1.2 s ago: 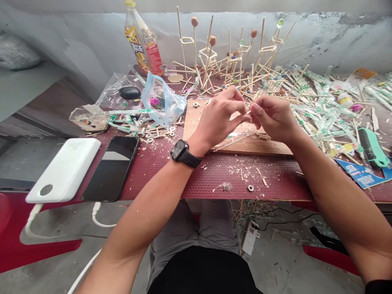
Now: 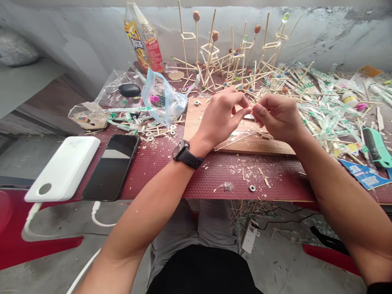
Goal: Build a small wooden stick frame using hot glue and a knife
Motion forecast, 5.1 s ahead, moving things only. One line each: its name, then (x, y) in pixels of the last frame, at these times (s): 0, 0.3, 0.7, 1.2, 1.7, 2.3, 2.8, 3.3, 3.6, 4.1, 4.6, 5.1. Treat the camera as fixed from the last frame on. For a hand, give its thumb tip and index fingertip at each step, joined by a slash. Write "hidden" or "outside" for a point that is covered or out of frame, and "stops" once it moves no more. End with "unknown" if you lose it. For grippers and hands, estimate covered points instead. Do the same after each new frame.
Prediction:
small wooden stick piece: (251, 109) (250, 108) (252, 108) (254, 105) (252, 104) stops
left hand: (251, 108)/(247, 111) (251, 106)/(244, 113) (244, 112)/(251, 111) (250, 110)/(250, 112) (251, 107)/(246, 109) (249, 106)/(249, 108) (248, 104)/(250, 108) (260, 101)/(250, 110) (258, 101)/(249, 110) (251, 102)/(248, 112) (252, 100)/(248, 111) (250, 103)/(249, 109)
right hand: (251, 108)/(258, 118) (251, 108)/(255, 116) (255, 104)/(260, 115) (254, 103)/(259, 118) (252, 106)/(254, 117) (250, 108)/(252, 119) (248, 109)/(253, 118) (248, 112)/(254, 117) (251, 112)/(255, 113) (258, 101)/(262, 109) (255, 103)/(261, 109) (254, 106)/(258, 111)

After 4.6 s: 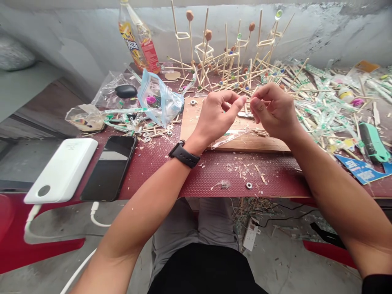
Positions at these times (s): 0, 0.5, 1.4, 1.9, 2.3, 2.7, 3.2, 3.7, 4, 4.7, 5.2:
right hand: (249, 101)/(256, 106) (247, 104)/(252, 109) (249, 101)/(254, 112) (250, 101)/(255, 111) (245, 107)/(251, 112) (245, 107)/(253, 112) (246, 106)/(252, 111) (246, 107)/(251, 113) (246, 108)/(250, 113) (244, 109)/(249, 118) (243, 107)/(250, 117)

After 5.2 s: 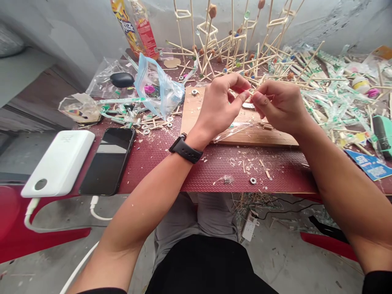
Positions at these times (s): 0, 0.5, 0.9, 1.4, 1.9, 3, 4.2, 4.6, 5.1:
small wooden stick piece: (252, 91) (251, 90) (250, 95) (248, 99) (249, 100) (249, 97) (251, 98) (252, 96) (254, 95)
left hand: (252, 92)/(249, 92) (243, 92)/(252, 88) (246, 98)/(252, 91) (246, 98)/(253, 94) (247, 100)/(254, 98) (251, 101)/(253, 101) (247, 102)/(255, 101) (247, 100)/(254, 100) (257, 98)/(254, 101)
right hand: (251, 96)/(257, 107) (251, 96)/(258, 105) (250, 99)/(255, 107) (246, 105)/(257, 111) (246, 104)/(256, 111) (249, 99)/(257, 108) (253, 99)/(257, 104) (254, 97)/(259, 105) (252, 91)/(263, 103)

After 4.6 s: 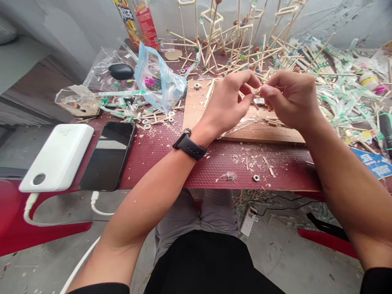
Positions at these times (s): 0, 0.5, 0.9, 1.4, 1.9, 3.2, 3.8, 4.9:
left hand: (252, 94)/(259, 94) (262, 92)/(260, 95) (287, 74)/(259, 94) (265, 84)/(257, 88) (260, 88)/(260, 91) (253, 96)/(260, 93) (253, 98)/(264, 78) (261, 86)/(262, 79)
right hand: (260, 91)/(265, 100) (259, 84)/(268, 98) (252, 92)/(259, 93) (253, 94)/(262, 99) (251, 95)/(257, 96) (254, 95)/(261, 99) (253, 98)/(255, 93) (262, 87)/(273, 97)

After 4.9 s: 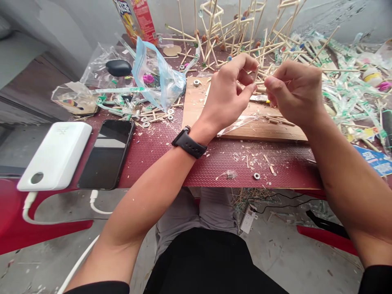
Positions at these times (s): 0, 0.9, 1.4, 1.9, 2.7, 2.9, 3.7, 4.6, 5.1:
small wooden stick piece: (260, 82) (262, 78) (262, 77) (262, 79) (254, 89) (253, 91) (253, 94) (250, 95) (251, 88)
left hand: (262, 82)/(264, 75) (269, 73)/(257, 87) (277, 67)/(260, 86) (276, 72)/(262, 85) (251, 91)/(253, 93) (248, 94)/(251, 97) (251, 97)/(251, 102) (248, 94)/(254, 91) (253, 90)/(256, 86)
right hand: (264, 82)/(275, 94) (264, 82)/(269, 97) (263, 82)/(268, 98) (262, 83)/(268, 97) (255, 91)/(262, 100) (254, 91)/(261, 100) (249, 97)/(256, 103) (245, 101)/(254, 104) (249, 96)/(263, 99)

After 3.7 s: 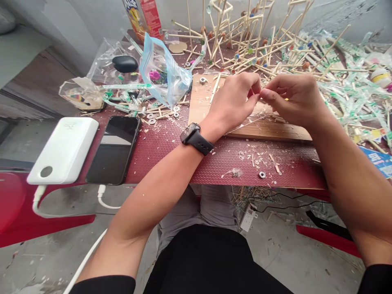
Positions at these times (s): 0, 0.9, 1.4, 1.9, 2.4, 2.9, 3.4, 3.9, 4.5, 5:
left hand: (258, 95)/(258, 101) (255, 92)/(261, 89) (260, 88)/(264, 84) (241, 89)/(245, 86) (241, 79)/(253, 68) (243, 80)/(253, 73) (233, 62)/(243, 45) (230, 82)/(240, 75) (233, 81)/(241, 77) (232, 78)/(242, 73)
right hand: (256, 95)/(263, 101) (252, 100)/(261, 103) (257, 94)/(270, 97) (263, 91)/(268, 93) (266, 93)/(262, 93) (270, 86)/(269, 90) (273, 105)/(278, 106) (272, 106)/(274, 110) (258, 104)/(268, 107) (260, 95)/(259, 102)

